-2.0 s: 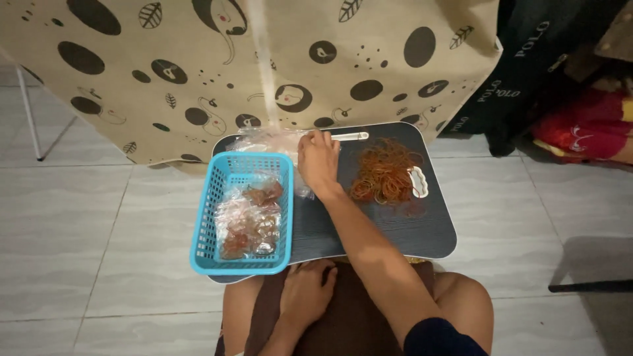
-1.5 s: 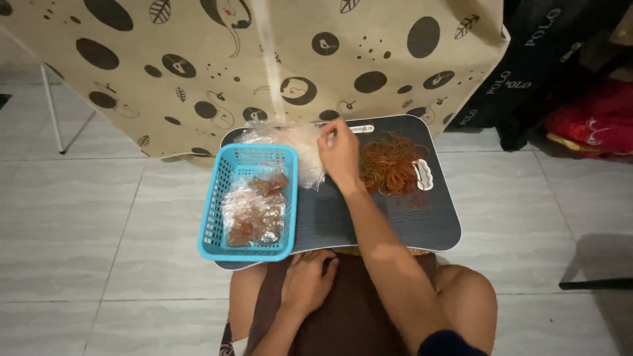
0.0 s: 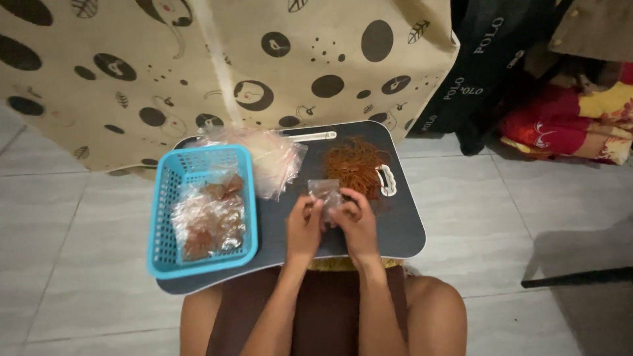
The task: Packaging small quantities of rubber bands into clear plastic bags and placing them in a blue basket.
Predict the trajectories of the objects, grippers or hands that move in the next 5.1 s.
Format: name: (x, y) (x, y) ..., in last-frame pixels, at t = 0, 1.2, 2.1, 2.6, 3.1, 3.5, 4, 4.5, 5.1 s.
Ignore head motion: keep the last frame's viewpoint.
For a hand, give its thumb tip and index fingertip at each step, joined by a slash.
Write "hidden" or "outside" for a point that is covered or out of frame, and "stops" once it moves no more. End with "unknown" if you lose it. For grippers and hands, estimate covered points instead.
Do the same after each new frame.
small clear plastic zip bag: (324, 198) (344, 190) (344, 193) (338, 215) (335, 215) (332, 212) (329, 210) (331, 213) (335, 215)
left hand: (319, 202)/(321, 204) (351, 210)/(343, 202) (344, 209)/(351, 205) (342, 210)/(346, 197) (341, 210)/(337, 207) (336, 210)/(335, 200) (333, 206)/(336, 205) (335, 207)/(337, 204) (336, 209)/(337, 210)
right hand: (331, 210)/(344, 189) (347, 213)/(343, 208) (355, 213)/(357, 210) (338, 216)/(342, 216) (345, 210)/(348, 216) (347, 214)/(354, 202) (366, 208)/(378, 190) (356, 210)/(354, 207) (344, 214)/(340, 209)

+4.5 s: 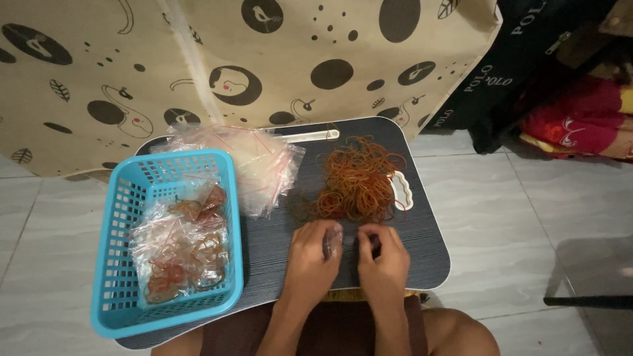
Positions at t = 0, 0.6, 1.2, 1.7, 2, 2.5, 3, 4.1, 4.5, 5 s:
left hand: (338, 236)/(341, 232) (340, 240)/(341, 240) (343, 246)/(341, 247) (342, 246)/(342, 244) (341, 245)/(342, 246) (336, 257)/(348, 240) (343, 262)/(345, 254) (332, 253)/(333, 240) (329, 249)/(331, 234) (330, 247)/(331, 232)
right hand: (364, 237)/(361, 232) (349, 244)/(345, 238) (343, 254)/(333, 250) (343, 249)/(343, 238) (341, 252)/(338, 244) (337, 256)/(337, 248) (335, 261)/(340, 276) (359, 242)/(351, 250) (346, 251)/(344, 252) (361, 242)/(357, 247)

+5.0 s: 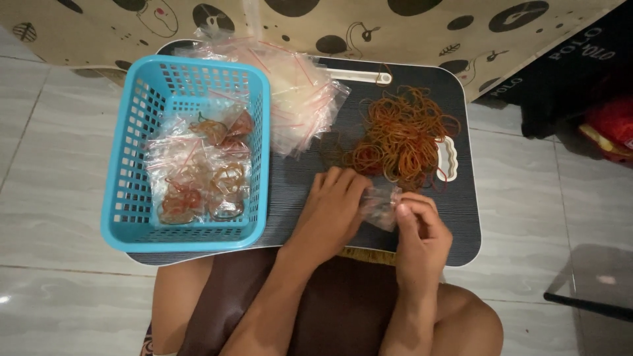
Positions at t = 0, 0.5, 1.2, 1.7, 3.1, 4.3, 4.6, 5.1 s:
small clear plastic zip bag: (379, 207) (379, 205) (370, 199) (373, 203) hidden (367, 215) (370, 214) (375, 211)
red rubber band: (441, 176) (441, 176) (442, 188) (407, 204) hidden hidden hidden hidden
left hand: (363, 204)/(369, 189) (368, 213)/(379, 186) (387, 208)/(383, 179) (388, 209)/(380, 192) (361, 215)/(378, 207) (365, 222)/(379, 208) (380, 214)/(381, 210) (392, 214)/(380, 213)
right hand: (400, 206)/(393, 210) (375, 210)/(382, 203) (433, 191)/(442, 192) (402, 208)/(415, 207) (366, 224)/(367, 210) (357, 234)/(368, 215) (386, 218)/(378, 210) (399, 212)/(404, 211)

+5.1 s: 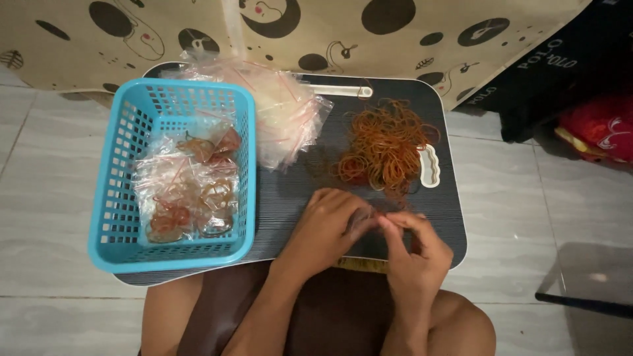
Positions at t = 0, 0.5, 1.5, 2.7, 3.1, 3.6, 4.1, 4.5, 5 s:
reddish-brown rubber band: hidden hidden (399, 208) (392, 209) (353, 222) hidden hidden hidden hidden
left hand: (376, 222)/(365, 222) (353, 227)/(359, 226) (357, 243)/(369, 234) (367, 214)/(357, 214) (350, 222)/(360, 214) (366, 219)/(365, 207) (372, 225)/(371, 224) (373, 223)/(364, 225) (358, 223)/(360, 223)
right hand: (383, 219)/(387, 218) (373, 240)/(353, 230) (363, 254)/(363, 256) (416, 224)/(400, 216) (345, 237)/(347, 232) (390, 216)/(391, 221) (400, 212)/(411, 208) (428, 210)/(432, 206) (361, 226)/(354, 222)

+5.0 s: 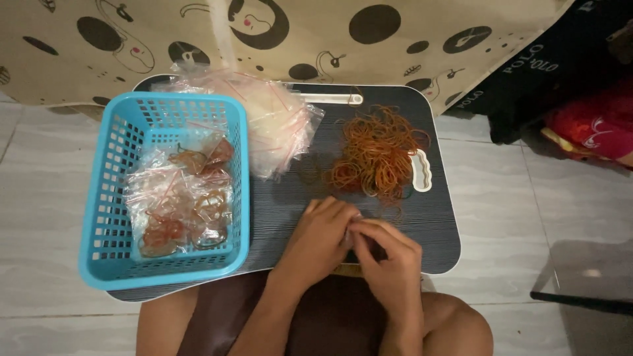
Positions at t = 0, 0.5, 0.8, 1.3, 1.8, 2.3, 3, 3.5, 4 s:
small clear plastic zip bag: (351, 230) (357, 230) (344, 226) (323, 224) (322, 290) (386, 292) (337, 217) (339, 227) (348, 230)
brown cushion with yellow fringe: (307, 318) (307, 318) (307, 318) (307, 318) outside outside (249, 325) stops
orange rubber band: hidden hidden hidden hidden hidden hidden (406, 224) (416, 218) (367, 228)
left hand: (352, 229)/(354, 228) (352, 240)/(358, 233) (348, 217)/(351, 221) (338, 220)/(332, 214) (337, 293)/(336, 278) (408, 309)/(406, 287) (357, 209)/(350, 216) (361, 222)/(351, 226) (366, 226)/(355, 228)
right hand: (355, 231)/(348, 228) (362, 255)/(352, 254) (373, 239)/(346, 225) (367, 247)/(356, 240) (274, 341)/(284, 336) outside (409, 246)/(406, 230) (428, 231)/(429, 228) (379, 239)/(372, 234)

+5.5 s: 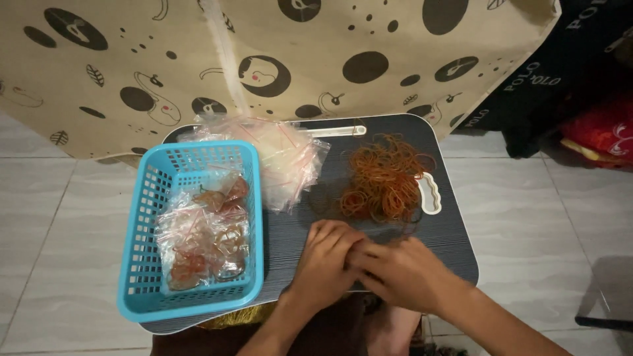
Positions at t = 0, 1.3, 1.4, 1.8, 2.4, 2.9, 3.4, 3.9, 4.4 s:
small clear plastic zip bag: (352, 255) (337, 233) (337, 234) (336, 235) (339, 237) (341, 237) (346, 242) stops
orange rubber band: hidden (408, 202) (410, 199) (411, 195) (406, 194) (372, 216) (353, 230) (352, 232) hidden
left hand: (357, 261)/(362, 242) (352, 229)/(346, 239) (352, 231)/(347, 239) (352, 231)/(346, 238) (355, 233)/(349, 238) (356, 235)/(351, 243) (359, 238)/(355, 237) (355, 237)/(353, 239) (353, 243)/(354, 237)
right hand: (360, 275)/(361, 272) (410, 205)/(413, 196) (413, 202)/(413, 196) (414, 197)/(419, 191) (404, 197)/(412, 196) (376, 217)/(375, 214) (369, 237)/(358, 238) (365, 236)/(351, 233) (358, 240)/(342, 239)

